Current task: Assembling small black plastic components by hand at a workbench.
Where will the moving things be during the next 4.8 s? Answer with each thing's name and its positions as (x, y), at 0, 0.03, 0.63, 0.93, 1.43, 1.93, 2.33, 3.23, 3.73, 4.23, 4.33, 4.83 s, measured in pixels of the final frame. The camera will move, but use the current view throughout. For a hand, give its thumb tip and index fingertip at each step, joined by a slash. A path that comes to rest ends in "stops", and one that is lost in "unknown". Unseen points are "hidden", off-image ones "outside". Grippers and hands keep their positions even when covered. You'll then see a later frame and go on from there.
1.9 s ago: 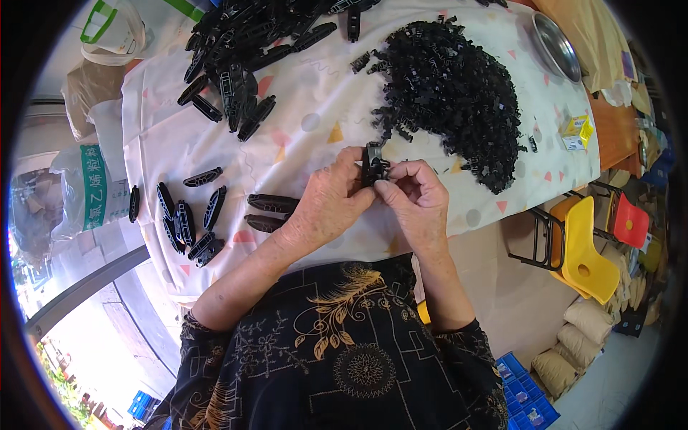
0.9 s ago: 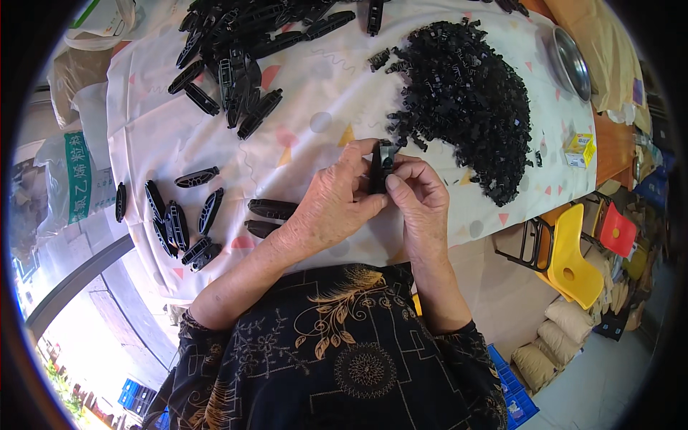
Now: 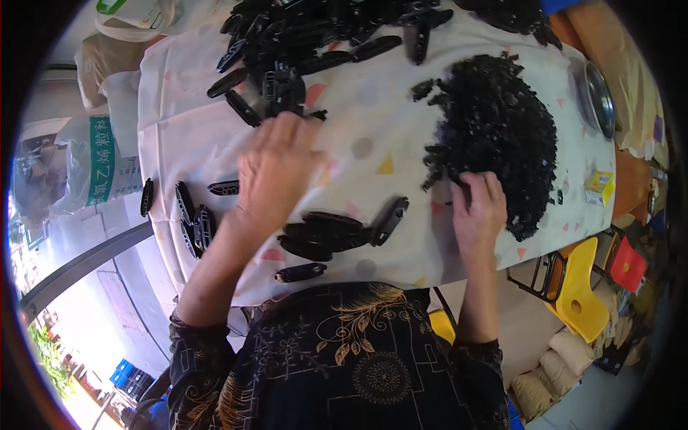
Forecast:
black oval plastic shell: (312, 118) (308, 124) (375, 180) (432, 230) (424, 218) (422, 211) (413, 221) (378, 199) stops
black oval plastic shell: hidden hidden (297, 105) (297, 105) (297, 105) (297, 105) (297, 105) (297, 105) (276, 128) (388, 205) (393, 210) (401, 226)
black oval plastic shell: hidden hidden hidden hidden hidden hidden hidden (280, 119) (314, 120) stops
small black plastic clip: (454, 177) (454, 177) (457, 206) (439, 228) (430, 223) hidden hidden hidden hidden hidden hidden hidden
small black plastic clip: hidden hidden hidden hidden hidden hidden hidden (432, 178) (439, 191) (421, 225) (411, 229) hidden
left hand: (320, 162)/(323, 140) (308, 151)/(310, 132) (369, 180)/(370, 169) (420, 218)/(422, 212) (409, 206)/(415, 199) (407, 205)/(413, 195) (402, 240)/(404, 201) (340, 173)/(342, 146) (287, 145)/(283, 128) (387, 226)/(379, 195) (394, 236)/(386, 204) (395, 246)/(400, 201)
right hand: (461, 187)/(468, 178) (459, 185)/(466, 178) (465, 216)/(465, 216) (441, 235)/(448, 229) (433, 231)/(433, 231) (431, 220)/(429, 221) (414, 230)/(423, 205) (447, 187)/(442, 176) (442, 197)/(444, 197) (428, 232)/(430, 226) (422, 237)/(426, 231) (418, 242)/(416, 236)

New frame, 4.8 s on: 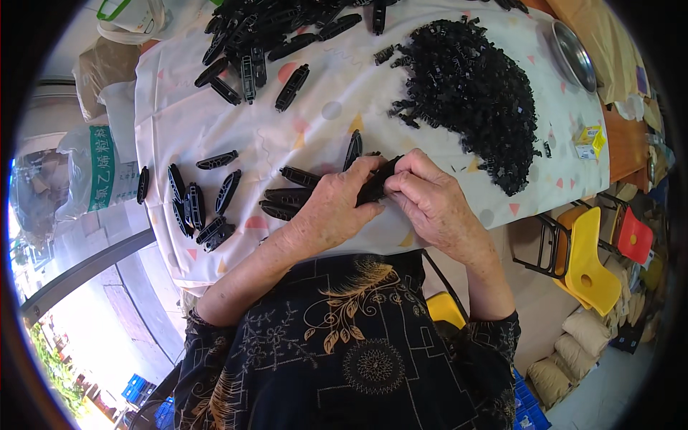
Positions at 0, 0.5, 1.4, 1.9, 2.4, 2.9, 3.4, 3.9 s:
black oval plastic shell: (378, 181) (372, 177) (326, 152) (302, 132) (297, 143) (270, 161) stops
black oval plastic shell: (291, 87) (291, 87) (291, 87) (291, 87) (291, 87) (301, 83) (363, 145) (373, 180)
small black plastic clip: hidden hidden hidden (414, 131) (423, 136) (417, 151) (381, 165) hidden
left hand: (377, 206)/(377, 161) (378, 198)/(375, 161) (330, 176)/(335, 135) (307, 160)/(303, 108) (306, 159)/(307, 119) (290, 97)/(296, 80) (348, 143)/(363, 127) (369, 181)/(382, 164)
right hand: (398, 196)/(394, 188) (392, 188)/(384, 169) (414, 148)/(417, 129) (423, 139)/(423, 130) (428, 142)/(429, 134) (418, 157)/(421, 154) (389, 174)/(392, 165) (397, 200)/(392, 190)

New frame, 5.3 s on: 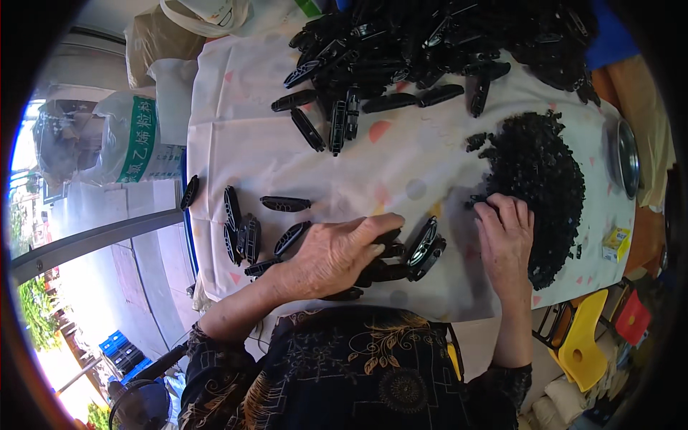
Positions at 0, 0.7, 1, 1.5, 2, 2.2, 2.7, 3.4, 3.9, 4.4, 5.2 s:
black oval plastic shell: (382, 236) (358, 238) stops
black oval plastic shell: (337, 127) (334, 122) (335, 118) (424, 236) (430, 239) (426, 239) (426, 237) (336, 225) stops
black oval plastic shell: (351, 113) (351, 113) (364, 111) (368, 122) (368, 122) (368, 122) (368, 122) (366, 119) (434, 213) (448, 263) (440, 266)
small black plastic clip: (476, 200) (474, 206) (471, 228) (437, 247) hidden hidden hidden hidden hidden hidden hidden
small black plastic clip: hidden hidden hidden hidden hidden hidden hidden (482, 222) (480, 222) (447, 272) hidden
left hand: (375, 251)/(397, 222) (343, 143)/(340, 120) (329, 132)/(326, 114) (408, 236)/(423, 207) (415, 245)/(434, 218) (421, 260)/(431, 220) (422, 262)/(434, 212) (367, 135)/(357, 116) (427, 238)/(425, 215) (436, 275)/(446, 237) (430, 277)/(441, 243)
right hand: (482, 223)/(483, 208) (474, 214)/(480, 213) (470, 236)/(474, 236) (439, 254)/(439, 254) (438, 256)/(440, 250) (436, 253)/(443, 227) (425, 253)/(431, 229) (485, 229)/(489, 220) (484, 229)/(489, 226) (461, 278)/(462, 275) (452, 273)/(459, 269)

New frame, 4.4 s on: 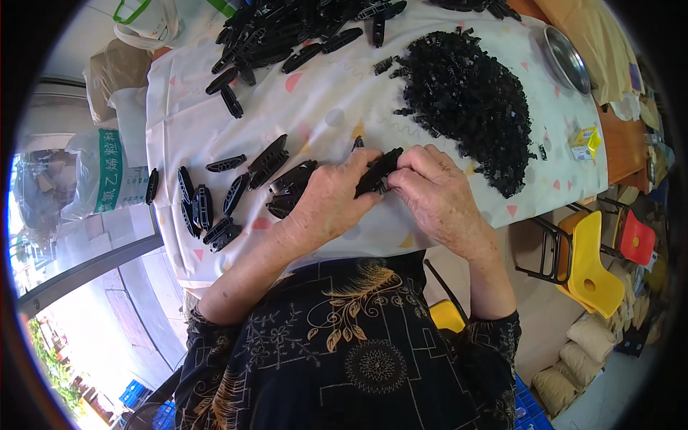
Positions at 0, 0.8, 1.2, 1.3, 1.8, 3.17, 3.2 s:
black oval plastic shell: (378, 172) (374, 180) (368, 155) (366, 152) (365, 148) (228, 138) (230, 139)
left hand: (378, 195)/(375, 155) (374, 201)/(375, 164) (363, 184)/(361, 144) (364, 183)/(359, 142) (361, 180)/(363, 139) (215, 128)/(228, 116) (217, 132)/(229, 117)
right hand: (403, 190)/(400, 182) (395, 189)/(396, 179) (375, 176)/(381, 165) (372, 172)/(377, 166) (371, 166)/(375, 162) (422, 121)/(421, 108) (422, 122)/(423, 109)

